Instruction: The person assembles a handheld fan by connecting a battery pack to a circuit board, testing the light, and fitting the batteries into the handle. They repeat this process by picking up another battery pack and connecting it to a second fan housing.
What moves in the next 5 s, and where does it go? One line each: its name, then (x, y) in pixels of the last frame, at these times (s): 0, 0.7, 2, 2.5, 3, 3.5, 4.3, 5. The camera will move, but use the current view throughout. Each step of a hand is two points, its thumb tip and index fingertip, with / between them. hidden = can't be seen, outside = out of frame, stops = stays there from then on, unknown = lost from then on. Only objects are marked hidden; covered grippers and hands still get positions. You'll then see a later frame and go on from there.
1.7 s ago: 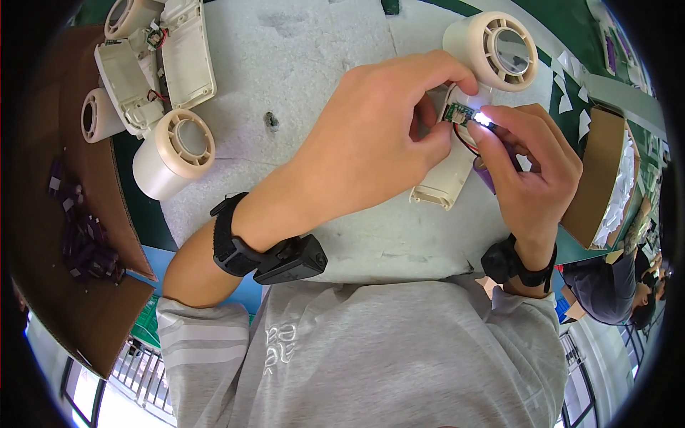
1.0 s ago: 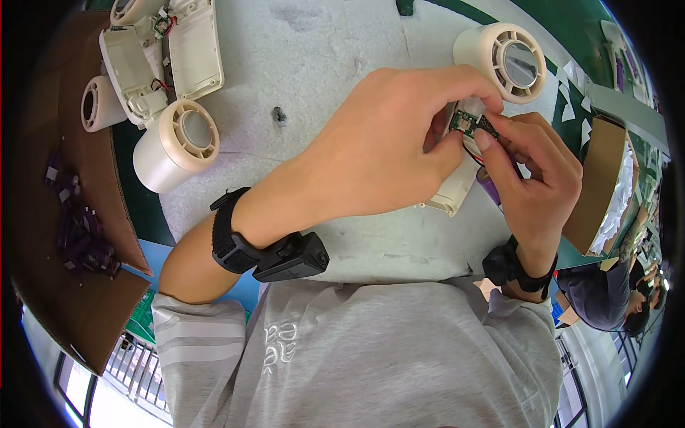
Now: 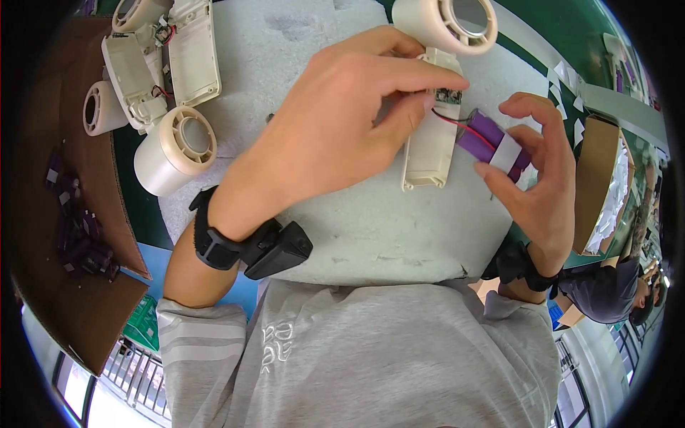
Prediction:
cream handheld fan housing: (439, 88) (435, 87) (450, 79) (437, 83) (439, 90) (435, 92) stops
purple battery pack: (495, 146) (489, 125) (478, 131) (483, 129) (482, 196) (470, 209) (438, 171) (444, 160)
small green circuit board: (445, 96) (436, 93) (429, 99) (437, 97) (438, 102) (445, 107) hidden hidden
white adhesive backing paper: (505, 153) (500, 129) (518, 142) hidden hidden hidden hidden hidden
left hand: (411, 105)/(455, 88) (406, 109)/(446, 85) (398, 106)/(431, 79) (411, 108)/(445, 83) (409, 115)/(447, 88) (420, 122)/(452, 91) (415, 114)/(458, 94) (422, 115)/(459, 97)
right hand: (484, 166)/(506, 111) (498, 145)/(505, 140) (524, 149)/(531, 144) (478, 137)/(482, 92) (493, 220)/(467, 104) (466, 229)/(463, 149) (440, 201)/(440, 144) (446, 190)/(452, 146)

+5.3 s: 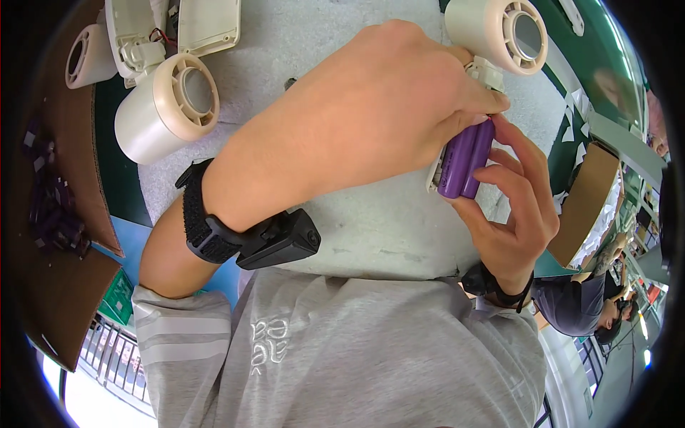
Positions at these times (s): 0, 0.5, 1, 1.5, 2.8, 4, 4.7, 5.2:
cream handheld fan housing: (479, 88) (477, 87) (494, 88) (555, 46) hidden hidden hidden hidden
purple battery pack: (466, 158) (462, 152) (465, 150) (529, 79) (641, 97) stops
cream handheld fan housing: (148, 68) (148, 68) (148, 68) (148, 68) (148, 68) (149, 69) (503, 43) (489, 97)
purple battery pack: hidden hidden hidden hidden hidden (510, 166) (543, 160) (525, 150)
small green circuit board: hidden hidden hidden hidden hidden (164, 38) (370, 21) (472, 55)
left hand: (454, 113)/(490, 103) (472, 137)/(493, 110) (449, 137)/(493, 94) (479, 410)/outside (51, 125)/(35, 129) unknown
right hand: (453, 185)/(480, 168) (450, 188)/(494, 155) (442, 182)/(477, 117) (503, 101)/(541, 61) (496, 123)/(497, 105) (526, 143)/(494, 110) (561, 153)/(532, 94) (505, 131)/(520, 110)

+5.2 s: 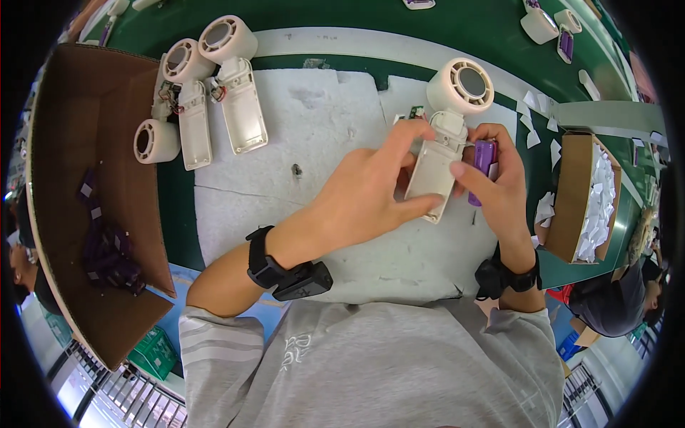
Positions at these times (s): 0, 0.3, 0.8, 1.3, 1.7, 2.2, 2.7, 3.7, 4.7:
purple battery pack: (483, 171) (473, 171) (468, 184) (458, 185) (454, 186) (503, 193) (491, 162) (457, 193) (456, 207)
small green circuit board: (416, 113) (406, 148) (428, 166) (423, 174) (426, 165) (425, 162) (417, 164) (419, 155) (428, 146)
white adhesive backing paper: (493, 171) (483, 184) (481, 197) (473, 198) (469, 199) hidden hidden hidden hidden
left hand: (423, 195)/(424, 133) (409, 157)/(418, 114) (414, 180)/(444, 152) (397, 172)/(434, 154) (412, 175)/(436, 163) (403, 175)/(430, 168) (432, 193)/(433, 171) (429, 172)/(431, 158) (420, 166)/(429, 138)
right hand: (459, 162)/(472, 139) (444, 178)/(463, 152) (441, 177)/(457, 158) (438, 177)/(451, 157) (435, 178)/(446, 161) (493, 165)/(513, 147) (533, 141)/(502, 137) (445, 167)/(449, 155) (446, 176)/(449, 169)

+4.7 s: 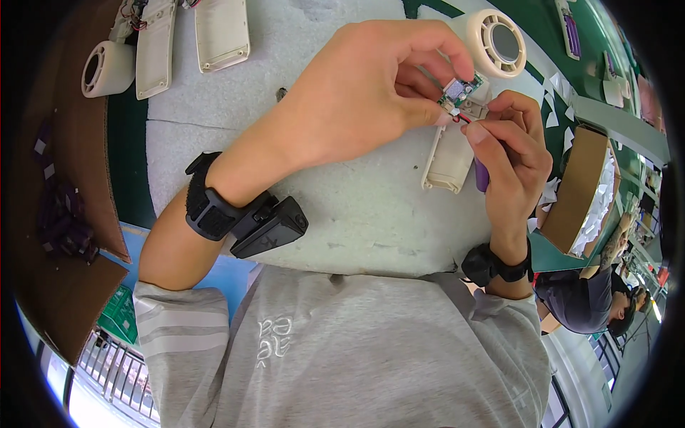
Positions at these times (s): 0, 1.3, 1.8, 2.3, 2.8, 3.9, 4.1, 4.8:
purple battery pack: (484, 171) (480, 156) stops
small green circuit board: (459, 92) (473, 103) (478, 104) (477, 103) (478, 106) (474, 117) (474, 115) (462, 105)
left hand: (443, 114)/(462, 83) (439, 113)/(485, 92) (439, 104)/(466, 89) (437, 112)/(467, 94) (433, 105)/(460, 96) (433, 122)/(464, 93) (441, 119)/(465, 94) (442, 129)/(471, 120)
right hand: (466, 133)/(470, 125) (466, 120)/(487, 95) (461, 116)/(489, 92) (463, 115)/(487, 89) (461, 117)/(485, 98) (471, 133)/(487, 106) (473, 136)/(488, 109) (460, 147)/(485, 117)

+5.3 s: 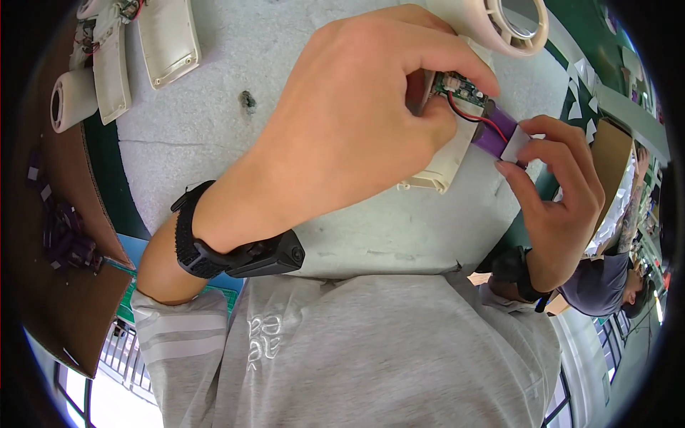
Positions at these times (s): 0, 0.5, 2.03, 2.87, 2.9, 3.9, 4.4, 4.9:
cream handheld fan housing: (462, 86) (461, 89) (463, 83) (448, 71) stops
purple battery pack: (503, 137) (499, 135) (500, 146) (487, 216) (487, 220) (441, 163) (446, 152) (449, 144)
white adhesive backing paper: (515, 144) (513, 141) (639, 145) hidden hidden hidden hidden hidden
left hand: (454, 123)/(488, 101) (458, 126)/(492, 101) (438, 103)/(488, 80) (439, 98)/(471, 67) (442, 99)/(474, 69) (443, 112)/(471, 82) (446, 105)/(459, 85) (453, 88)/(464, 82)
right hand: (506, 168)/(525, 151) (510, 160)/(519, 148) (622, 157)/(615, 135) (504, 236)/(485, 105) (505, 251)/(484, 112) (445, 190)/(458, 125) (437, 185)/(461, 137) (438, 184)/(463, 128)

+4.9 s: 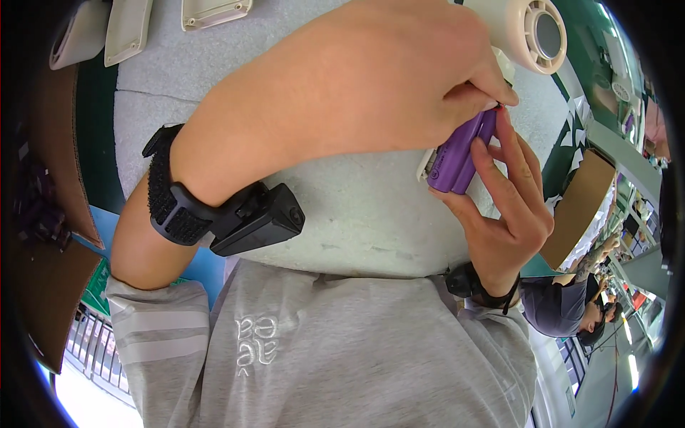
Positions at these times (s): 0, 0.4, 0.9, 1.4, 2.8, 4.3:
purple battery pack: (462, 150) (461, 152) (460, 139) (457, 146) hidden (635, 85)
left hand: (487, 100)/(492, 96) (501, 101)/(506, 93) (501, 128)/(519, 95) (485, 130)/(513, 102) outside (69, 153)/(59, 148)
right hand: (440, 188)/(476, 138) (441, 183)/(473, 142) (447, 179)/(502, 124) (446, 175)/(502, 102) unknown

